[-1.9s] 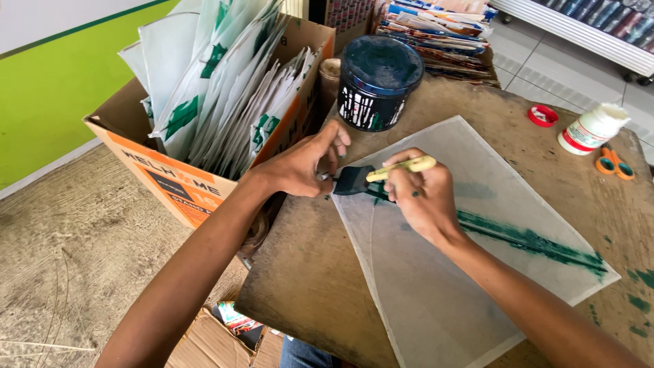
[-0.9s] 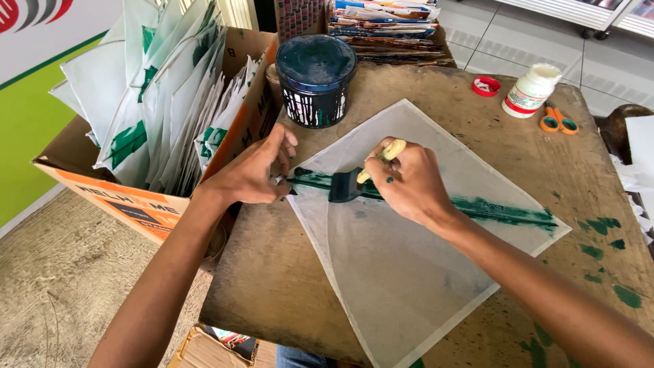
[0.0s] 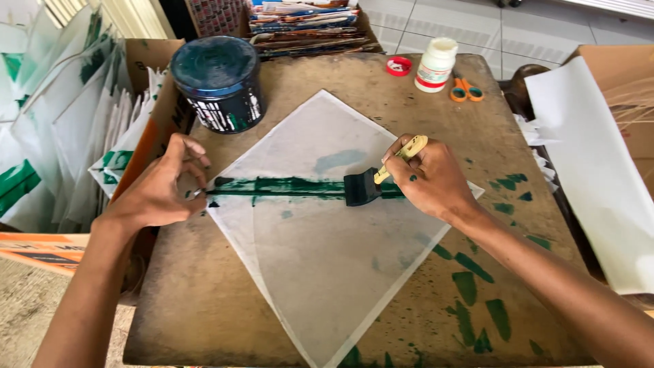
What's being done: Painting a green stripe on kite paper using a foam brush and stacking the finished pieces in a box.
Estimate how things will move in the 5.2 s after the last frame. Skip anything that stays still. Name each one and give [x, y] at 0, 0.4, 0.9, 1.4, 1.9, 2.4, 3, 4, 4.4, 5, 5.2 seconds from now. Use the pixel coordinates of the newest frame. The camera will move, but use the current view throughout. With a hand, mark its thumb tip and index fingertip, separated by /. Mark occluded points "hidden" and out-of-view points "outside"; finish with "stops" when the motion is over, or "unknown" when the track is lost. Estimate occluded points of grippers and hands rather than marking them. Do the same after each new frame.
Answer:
foam brush with yellow handle: [383, 174] [385, 175] [400, 174] [432, 169] [448, 165] [471, 162] [351, 144] [276, 153] [274, 173] [244, 175] [244, 175]
left hand: [200, 200]/[201, 161] [313, 218]/[319, 156] [337, 225]/[344, 154] [337, 225]/[349, 153] [335, 226]/[349, 154] [334, 226]/[348, 155] [264, 231]/[257, 145] [228, 229]/[199, 120] [231, 233]/[214, 119] [235, 233]/[224, 129] [233, 231]/[224, 130]
right hand: [395, 161]/[392, 173] [397, 163]/[387, 164] [410, 159]/[403, 165] [430, 162]/[432, 168] [445, 167]/[452, 173] [465, 165]/[469, 175] [356, 115]/[364, 130] [281, 145]/[276, 143] [288, 181]/[272, 167] [260, 177]/[236, 172] [264, 177]/[240, 177]

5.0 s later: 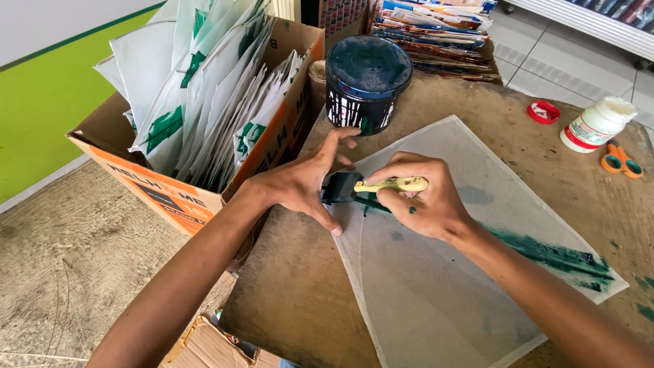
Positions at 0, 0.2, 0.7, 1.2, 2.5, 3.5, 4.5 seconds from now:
foam brush with yellow handle: [372, 186] [371, 186] [367, 181] [395, 187] [442, 202] [464, 215] [411, 190]
left hand: [342, 239]/[361, 133] [343, 238]/[361, 134] [344, 237]/[360, 134] [341, 239]/[358, 134] [343, 241]/[362, 142] [349, 246]/[371, 144] [353, 250]/[375, 142]
right hand: [385, 193]/[366, 182] [389, 194]/[367, 188] [383, 186]/[362, 180] [407, 195]/[389, 190] [456, 204]/[444, 208] [482, 218]/[468, 223] [425, 189]/[412, 186]

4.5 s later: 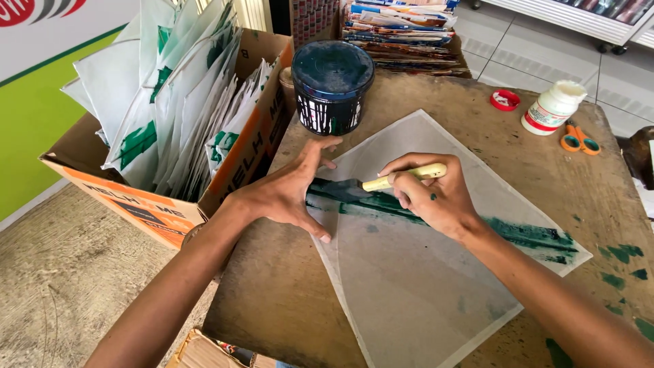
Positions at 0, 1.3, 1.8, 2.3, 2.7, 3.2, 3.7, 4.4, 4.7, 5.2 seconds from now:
foam brush with yellow handle: [380, 183] [351, 189] [371, 194] [347, 190] [382, 190] [359, 192] [343, 182] [338, 179] [344, 183] [397, 195]
left hand: [329, 245]/[342, 140] [319, 237]/[321, 129] [321, 239]/[321, 130] [319, 239]/[321, 129] [318, 240]/[321, 130] [320, 239]/[325, 134] [322, 238]/[324, 132] [320, 236]/[319, 129] [319, 237]/[320, 131] [319, 236]/[323, 134]
right hand: [393, 181]/[381, 179] [361, 183]/[352, 181] [382, 189]/[372, 190] [357, 183]/[347, 183] [387, 179]/[379, 180] [373, 186]/[361, 187] [355, 173]/[342, 177] [347, 171]/[337, 174] [354, 173]/[345, 181] [409, 184]/[400, 193]

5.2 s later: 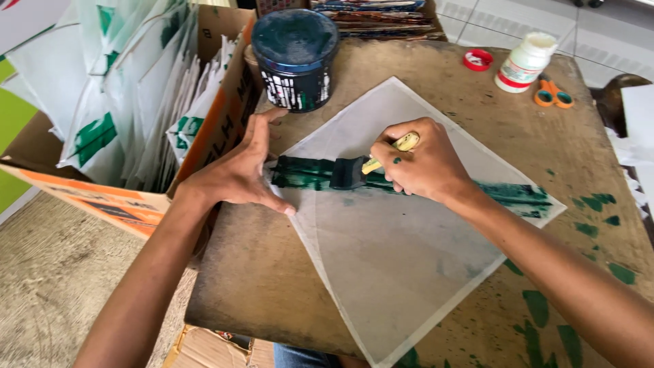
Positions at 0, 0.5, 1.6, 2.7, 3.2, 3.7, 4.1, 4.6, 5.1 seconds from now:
foam brush with yellow handle: [372, 165] [433, 175] [418, 166] [438, 165] [436, 165] [493, 178] [514, 181] [514, 187] [575, 195]
left hand: [297, 214]/[290, 109] [294, 218]/[296, 114] [389, 229]/[399, 123] [390, 230]/[405, 128] [390, 228]/[404, 126] [389, 230]/[405, 132] [405, 230]/[440, 133] [472, 236]/[493, 137] [474, 239]/[496, 135]
right hand: [383, 152]/[374, 163] [445, 164]/[434, 176] [411, 165]/[421, 173] [425, 155]/[432, 162] [426, 167]/[435, 171] [485, 172]/[488, 181] [509, 177]/[506, 181] [514, 175]/[510, 182] [566, 194]/[565, 189]

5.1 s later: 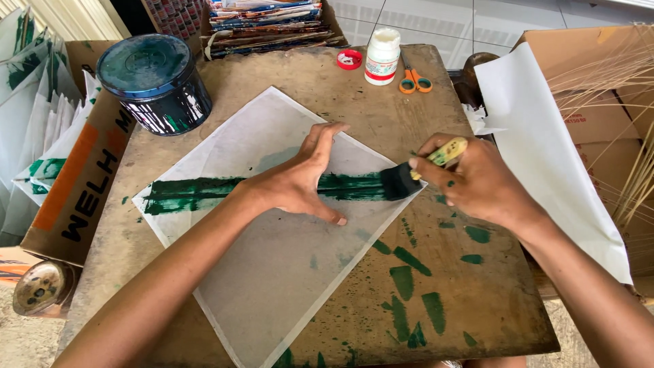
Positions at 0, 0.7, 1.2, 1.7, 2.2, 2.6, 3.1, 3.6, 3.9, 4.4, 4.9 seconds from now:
foam brush with yellow handle: [421, 169] [424, 166] [388, 150] [327, 171] [410, 159] [363, 146] [303, 130] [214, 60] [204, 61] [198, 69] [177, 70]
white paper kite with green stripe: [278, 219] [275, 220] [283, 220] [287, 220] [287, 219] [302, 205] stops
left hand: [346, 226]/[350, 125] [347, 223]/[351, 127] [299, 217]/[294, 116] [273, 236]/[274, 134] [272, 235]/[271, 135] [204, 169]/[204, 143] [157, 169]/[152, 152] [160, 91]/[64, 15] [167, 86]/[86, 26] [164, 91]/[77, 24] [149, 160]/[146, 147]
right hand: [411, 169]/[416, 164] [420, 159]/[419, 163] [375, 138]/[377, 150] [316, 165]/[321, 169] [399, 146]/[402, 158] [358, 137]/[369, 133] [301, 119]/[307, 125] [210, 73]/[212, 59] [196, 72]/[195, 54] [185, 72]/[182, 61] [171, 92]/[155, 67]

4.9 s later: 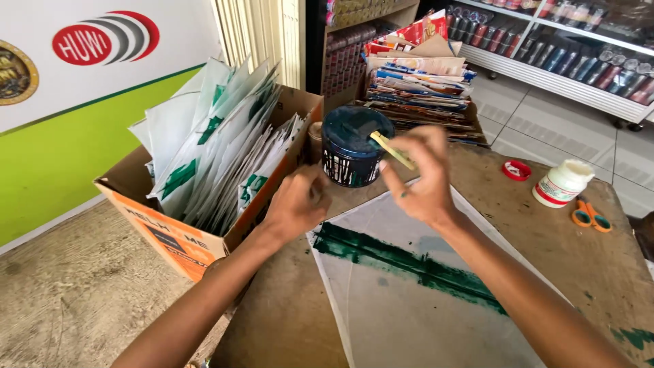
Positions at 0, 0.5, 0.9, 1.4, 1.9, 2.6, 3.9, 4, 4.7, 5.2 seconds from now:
left hand: [325, 202]/[327, 191] [307, 226]/[312, 207] [308, 233]/[311, 207] [307, 236]/[310, 210] [299, 240]/[305, 220] [300, 242]/[307, 222] [300, 232]/[285, 209] [300, 234]/[285, 209] [304, 241]/[284, 208] [303, 238]/[281, 205]
right hand: [382, 162]/[386, 143] [347, 221]/[328, 205] [349, 223]/[324, 204] [349, 218]/[325, 202] [351, 225]/[326, 213] [339, 223]/[313, 211] [317, 230]/[293, 208] [312, 232]/[291, 217] [322, 230]/[308, 220] [320, 229]/[303, 218]

